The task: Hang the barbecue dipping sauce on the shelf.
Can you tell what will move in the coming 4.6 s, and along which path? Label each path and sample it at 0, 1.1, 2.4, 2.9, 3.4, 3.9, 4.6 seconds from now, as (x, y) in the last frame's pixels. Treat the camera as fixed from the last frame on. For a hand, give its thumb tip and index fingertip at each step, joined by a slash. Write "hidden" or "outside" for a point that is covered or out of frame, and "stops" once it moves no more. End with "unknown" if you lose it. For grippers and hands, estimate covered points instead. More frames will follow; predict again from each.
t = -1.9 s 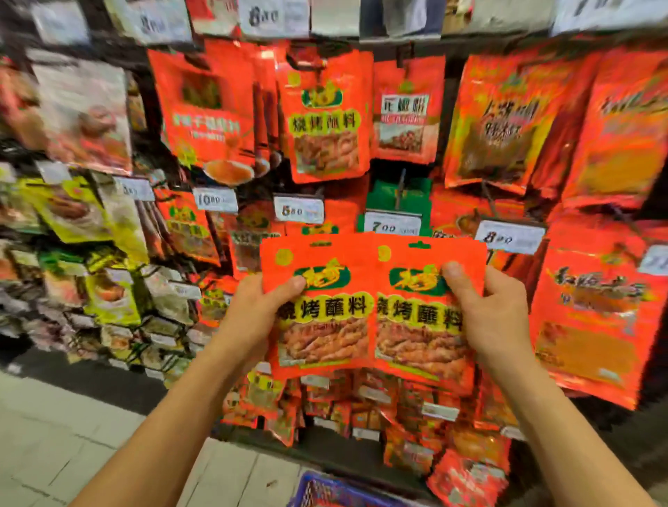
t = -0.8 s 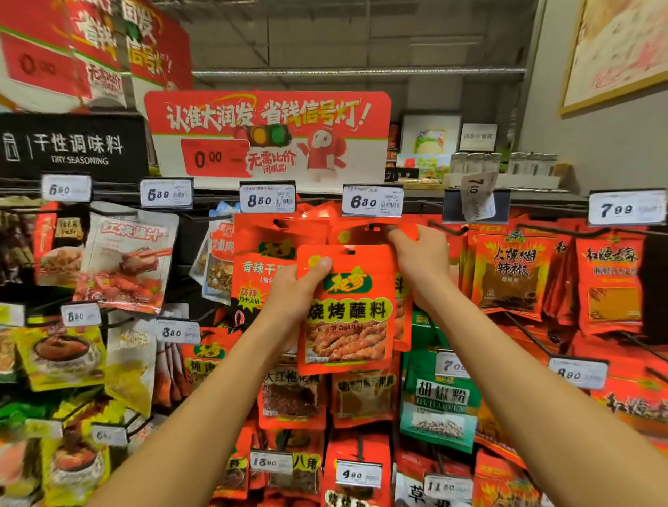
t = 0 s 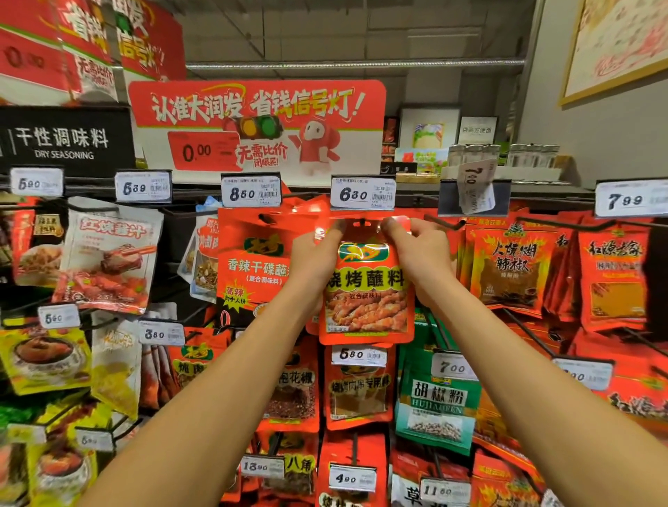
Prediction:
orange barbecue dipping sauce packet: (366, 280) (363, 264) hidden hidden hidden hidden hidden
left hand: (345, 219)/(347, 237) (343, 244)/(330, 256) outside outside outside outside outside
right hand: (386, 215)/(384, 230) (381, 225)/(389, 238) outside outside outside outside outside

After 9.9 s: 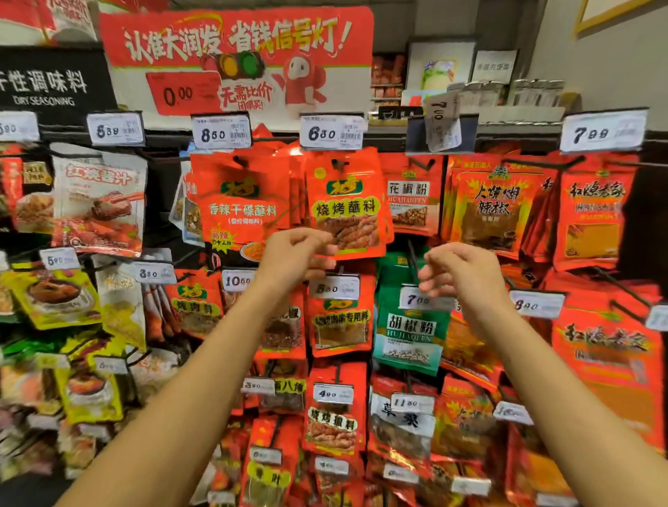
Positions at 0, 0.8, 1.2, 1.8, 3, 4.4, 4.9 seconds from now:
orange barbecue dipping sauce packet: outside outside outside outside outside (322, 363) (271, 276)
orange barbecue dipping sauce packet: outside outside outside outside outside (424, 341) (369, 234)
left hand: (323, 239)/(330, 242) outside outside outside outside (326, 338)/(325, 333) (250, 228)/(256, 229)
right hand: (430, 259)/(424, 266) outside outside outside outside (451, 292)/(442, 296) (381, 176)/(378, 193)

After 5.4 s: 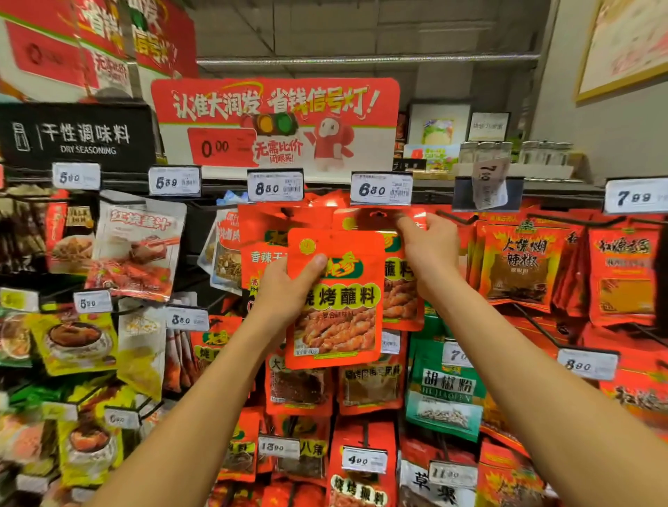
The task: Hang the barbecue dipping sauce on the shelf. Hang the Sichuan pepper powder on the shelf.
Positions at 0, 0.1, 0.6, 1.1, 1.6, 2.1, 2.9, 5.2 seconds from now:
orange barbecue dipping sauce packet: (334, 298) (336, 296) (375, 275) (375, 275) (377, 274) (381, 263) (382, 254) hidden
left hand: (326, 254)/(330, 256) (322, 247)/(329, 253) (361, 231)/(363, 249) (354, 237)/(358, 253) (356, 215)/(360, 237) (362, 255)/(359, 251) (365, 246)/(359, 252) outside
right hand: (400, 214)/(402, 235) (402, 214)/(405, 236) (416, 213)/(413, 228) (406, 227)/(413, 249) (400, 206)/(405, 226) (405, 230)/(411, 241) (412, 244)/(412, 252) outside

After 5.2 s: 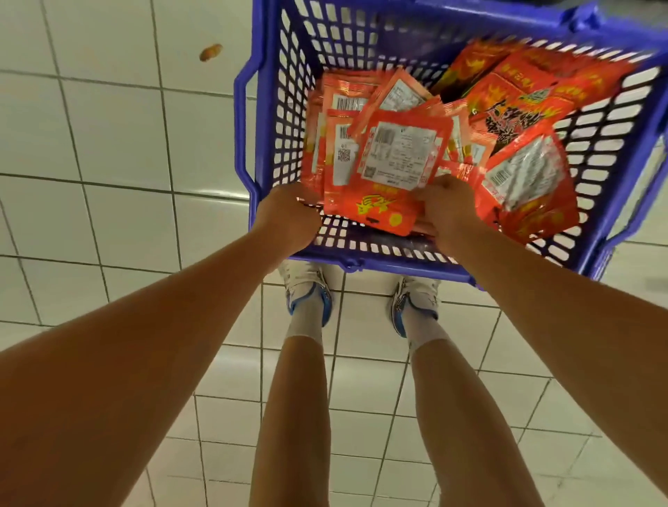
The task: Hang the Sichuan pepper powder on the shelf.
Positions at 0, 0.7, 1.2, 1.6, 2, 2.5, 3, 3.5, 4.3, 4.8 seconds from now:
orange barbecue dipping sauce packet: (395, 172) (339, 166) (340, 158) (398, 107) outside hidden hidden hidden hidden hidden
red and white Sichuan pepper powder packet: hidden (412, 189) (398, 190) (420, 222) (551, 114) hidden hidden hidden hidden hidden
left hand: (311, 213)/(315, 204) (317, 184)/(316, 197) (325, 173)/(326, 187) (394, 176)/(397, 167) (385, 93)/(409, 52) unknown
right hand: (413, 195)/(417, 188) (434, 201)/(451, 201) (433, 198)/(427, 190) (438, 119)/(430, 134) outside unknown

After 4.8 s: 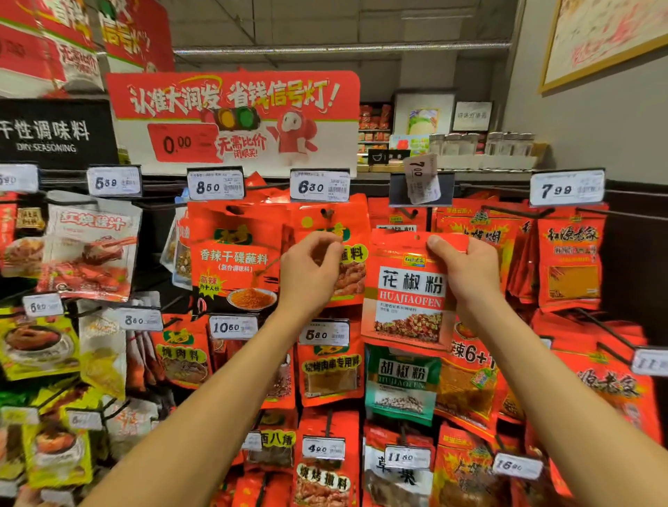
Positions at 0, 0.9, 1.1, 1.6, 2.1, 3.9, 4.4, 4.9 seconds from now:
red and white Sichuan pepper powder packet: (412, 291) (409, 270) (414, 267) (403, 253) (410, 254) hidden hidden hidden
left hand: (335, 243)/(342, 240) (383, 209)/(382, 226) (379, 219)/(381, 239) (379, 209)/(370, 218) (372, 323)/(382, 330) outside outside outside
right hand: (428, 236)/(432, 247) (418, 216)/(425, 228) (431, 218)/(432, 237) (428, 220)/(423, 236) (469, 325)/(466, 332) outside outside outside

